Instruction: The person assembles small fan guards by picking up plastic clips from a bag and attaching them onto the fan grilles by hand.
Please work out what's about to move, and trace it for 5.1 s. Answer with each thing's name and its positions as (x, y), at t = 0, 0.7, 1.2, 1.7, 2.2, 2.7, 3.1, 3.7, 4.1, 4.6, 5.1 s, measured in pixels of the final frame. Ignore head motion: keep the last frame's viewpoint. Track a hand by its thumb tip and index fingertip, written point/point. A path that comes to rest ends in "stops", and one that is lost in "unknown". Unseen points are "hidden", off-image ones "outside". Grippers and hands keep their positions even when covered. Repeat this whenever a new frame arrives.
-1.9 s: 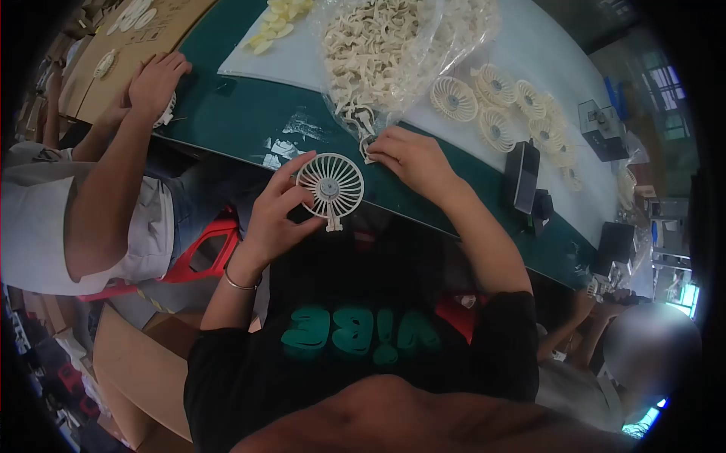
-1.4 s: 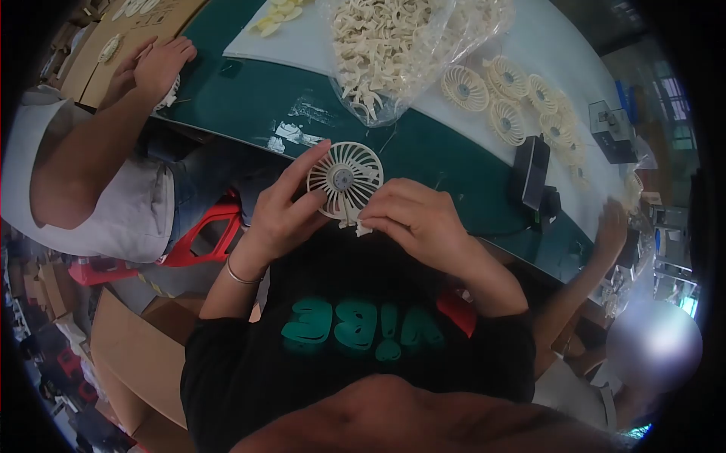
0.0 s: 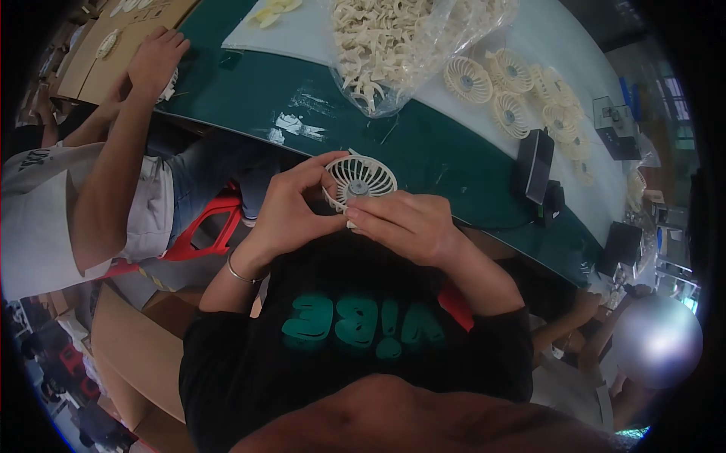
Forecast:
cream round fan grille: (360, 185) (230, 41) (164, 67) (164, 67) (164, 67) (164, 67) hidden hidden hidden hidden hidden
cream round fan grille: (467, 79) (472, 75) (413, 139) (401, 185) (390, 169) (400, 169) (406, 168) (412, 163) (397, 185) (353, 191) (336, 169)
small cream plastic clip: (351, 222) (241, 60) hidden hidden hidden hidden hidden hidden hidden hidden hidden
left hand: (345, 214)/(327, 200) (231, 64)/(220, 59) (353, 145)/(353, 90) (372, 191)/(376, 171) (367, 178)/(369, 164) (349, 192)/(356, 179) (350, 203)/(354, 193) (354, 211)/(352, 157) (359, 221)/(361, 148) (346, 232)/(338, 210) (331, 203)/(317, 191)
right hand: (361, 229)/(354, 216) (454, 101)/(460, 84) (439, 190)/(424, 175) (435, 224)/(426, 213) (396, 219)/(384, 200) (416, 216)/(411, 206) (414, 210)/(423, 199) (422, 206)/(430, 192) (417, 226)/(423, 208) (386, 226)/(376, 212) (385, 159)/(381, 149)

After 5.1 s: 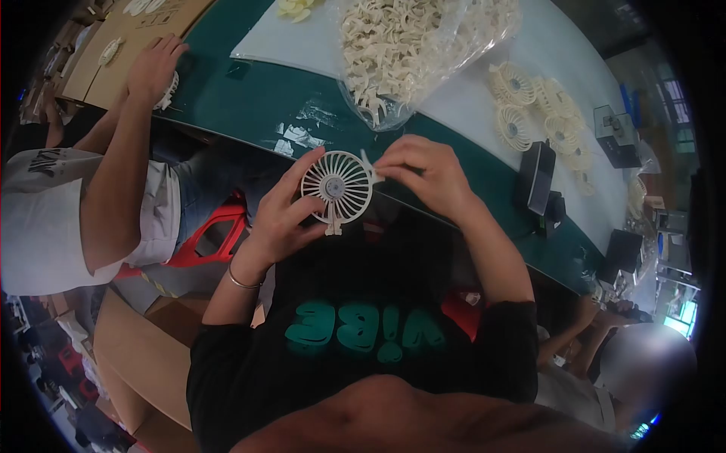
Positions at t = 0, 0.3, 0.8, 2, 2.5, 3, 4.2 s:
cream round fan grille: (336, 187) (346, 188) (353, 197) (356, 192) (358, 193) (358, 196) (370, 207)
small cream plastic clip: (371, 169) (365, 233) (362, 239) (368, 233) (366, 234) (366, 234) (357, 241)
left hand: (330, 219)/(316, 208) (339, 216)/(324, 208) (345, 218)/(330, 214) (349, 217)/(331, 213) (347, 219)/(333, 214) (350, 221)/(332, 218) (361, 242)/(339, 224)
right hand: (383, 177)/(379, 167) (373, 235)/(371, 228) (370, 238)/(368, 230) (374, 232)/(373, 224) (372, 232)/(371, 227) (370, 231)/(371, 226) (362, 248)/(357, 225)

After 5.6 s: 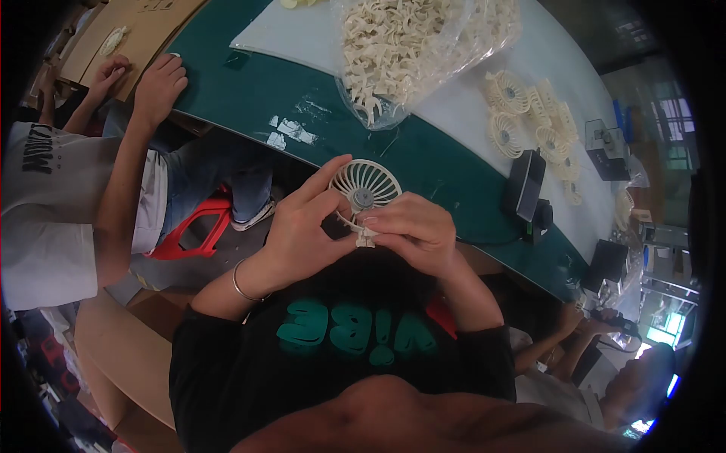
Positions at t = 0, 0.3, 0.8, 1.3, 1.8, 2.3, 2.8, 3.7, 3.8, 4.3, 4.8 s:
cream round fan grille: (365, 194) (363, 191) (368, 197) (253, 32) (238, 16) hidden hidden hidden hidden hidden hidden
cream round fan grille: (510, 93) (510, 93) (510, 93) (522, 93) (456, 111) (405, 183) (409, 176) (390, 182) (385, 187) (358, 183) (335, 173)
small cream plastic clip: (365, 236) (362, 234) (360, 227) (260, 51) hidden hidden hidden hidden hidden hidden hidden
left hand: (357, 230)/(340, 215) (355, 228)/(337, 213) (352, 232)/(338, 214) (256, 53)/(242, 45) (352, 133)/(355, 113) (362, 190)/(366, 165) (356, 217)/(360, 215) (363, 234)/(367, 193) (362, 225)/(355, 167) (341, 219)/(333, 197) (323, 209)/(303, 196)
right hand: (368, 247)/(367, 225) (365, 248)/(362, 229) (356, 240)/(366, 225) (484, 117)/(488, 105) (475, 156)/(466, 140) (401, 233)/(392, 214) (410, 223)/(402, 207) (393, 223)/(389, 211) (388, 225)/(385, 215) (367, 223)/(360, 211) (363, 111)/(366, 102)

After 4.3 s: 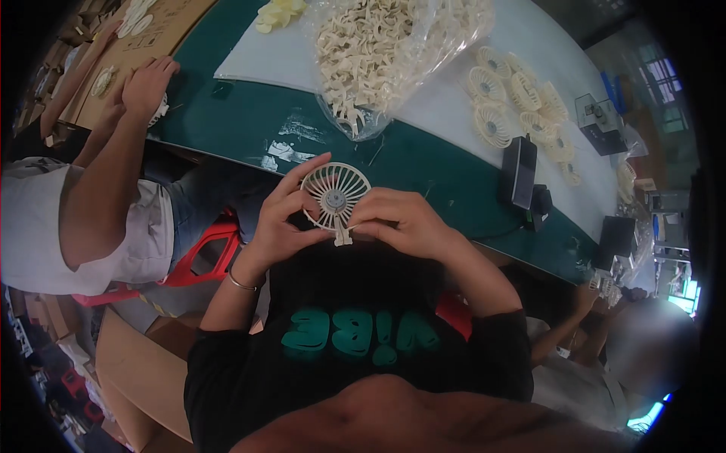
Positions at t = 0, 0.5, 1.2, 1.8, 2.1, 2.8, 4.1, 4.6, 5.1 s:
cream round fan grille: (336, 197) (318, 190) (324, 186) (322, 186) (321, 186) (344, 209) (345, 217) (346, 206) (354, 206)
small cream plastic clip: hidden hidden (342, 126) (366, 123) (397, 142) (362, 247) (352, 253) (345, 244) (350, 237)
left hand: (334, 231)/(323, 210) (317, 222)/(296, 213) (322, 219)/(301, 209) unknown
right hand: (359, 232)/(350, 221) (346, 123)/(347, 113) (366, 132)/(356, 124) (385, 136)/(380, 121) (396, 157)/(397, 148) (368, 245)/(363, 237) (359, 248)/(355, 245) (356, 248)/(342, 231) (356, 242)/(350, 221)

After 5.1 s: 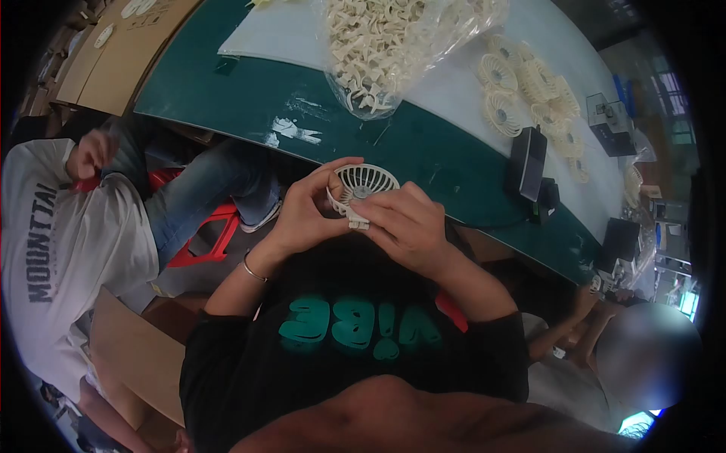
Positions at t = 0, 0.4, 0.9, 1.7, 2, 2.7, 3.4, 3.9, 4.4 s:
cream round fan grille: (363, 190) (369, 193) (267, 67) (213, 28) stops
cream round fan grille: (503, 113) (503, 113) (503, 113) (413, 147) (405, 152) (373, 180) (335, 175) stops
small cream plastic clip: (357, 222) (360, 222) (277, 90) hidden hidden hidden hidden hidden hidden
small cream plastic clip: hidden hidden hidden hidden hidden hidden hidden (380, 101) (395, 141)
left hand: (358, 226)/(329, 203) (363, 222)/(337, 201) (266, 92)/(249, 84) (376, 186)/(375, 158) (363, 194)/(365, 183) (363, 217)/(361, 140) (328, 211)/(315, 200) (328, 207)/(315, 197) (333, 205)/(319, 196)
right hand: (363, 227)/(358, 205) (365, 226)/(363, 215) (455, 145)/(463, 121) (443, 197)/(436, 180) (438, 199)/(432, 187) (417, 212)/(408, 201) (385, 102)/(379, 95) (388, 122)/(381, 109) (410, 157)/(401, 140)

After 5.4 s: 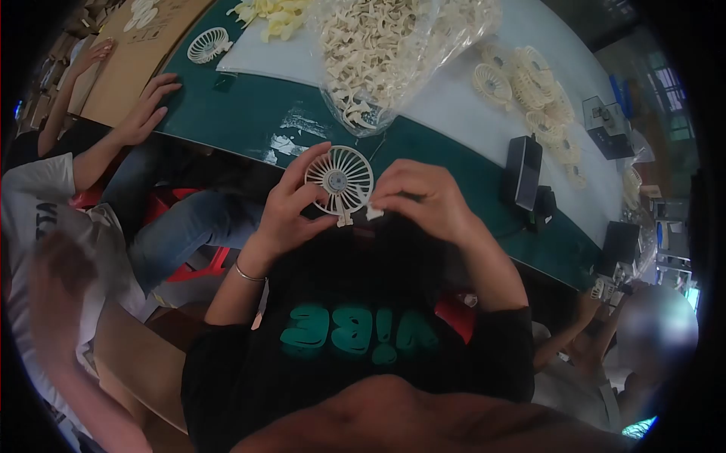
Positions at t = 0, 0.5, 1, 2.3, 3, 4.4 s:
cream round fan grille: (338, 180) (349, 193) (349, 194) (348, 202) (353, 205) (237, 28)
small cream plastic clip: (373, 211) (362, 232) (362, 233) (351, 240) (352, 235) hidden
left hand: (337, 214)/(320, 204) (349, 222)/(328, 213) (347, 223)/(325, 216) (350, 236)/(326, 221) (350, 241)/(335, 203) (264, 72)/(251, 50)
right hand: (378, 208)/(374, 200) (368, 233)/(365, 224) (367, 232)/(365, 224) (359, 239)/(357, 231) (360, 242)/(350, 225) (496, 107)/(494, 97)

